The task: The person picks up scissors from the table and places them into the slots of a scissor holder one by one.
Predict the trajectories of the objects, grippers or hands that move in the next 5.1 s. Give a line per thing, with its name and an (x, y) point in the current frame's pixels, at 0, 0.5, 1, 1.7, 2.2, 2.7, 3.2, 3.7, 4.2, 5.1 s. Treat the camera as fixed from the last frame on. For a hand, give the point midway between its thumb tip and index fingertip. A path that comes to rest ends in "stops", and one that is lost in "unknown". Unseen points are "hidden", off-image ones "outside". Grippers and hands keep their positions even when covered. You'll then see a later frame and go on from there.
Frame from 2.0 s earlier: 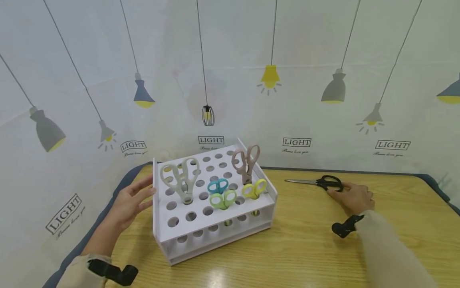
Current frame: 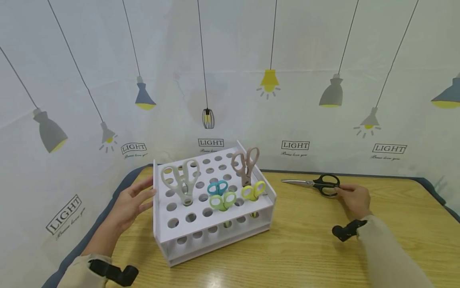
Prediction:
black-handled scissors: (314, 184) (313, 178) (311, 173) (305, 172) (301, 175) (285, 184) (243, 191) (205, 187) (192, 190) (190, 214)
right hand: (332, 185) (332, 176) (326, 168) (316, 156) (311, 155) (297, 159) (253, 164) (214, 158) (199, 163) (194, 194)

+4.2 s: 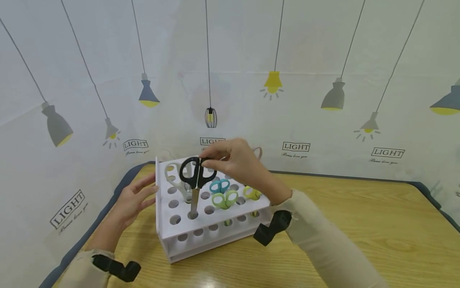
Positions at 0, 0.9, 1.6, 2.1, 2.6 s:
black-handled scissors: (196, 188) (193, 212) stops
right hand: (204, 161) (197, 192) (195, 191) (194, 189) (192, 187)

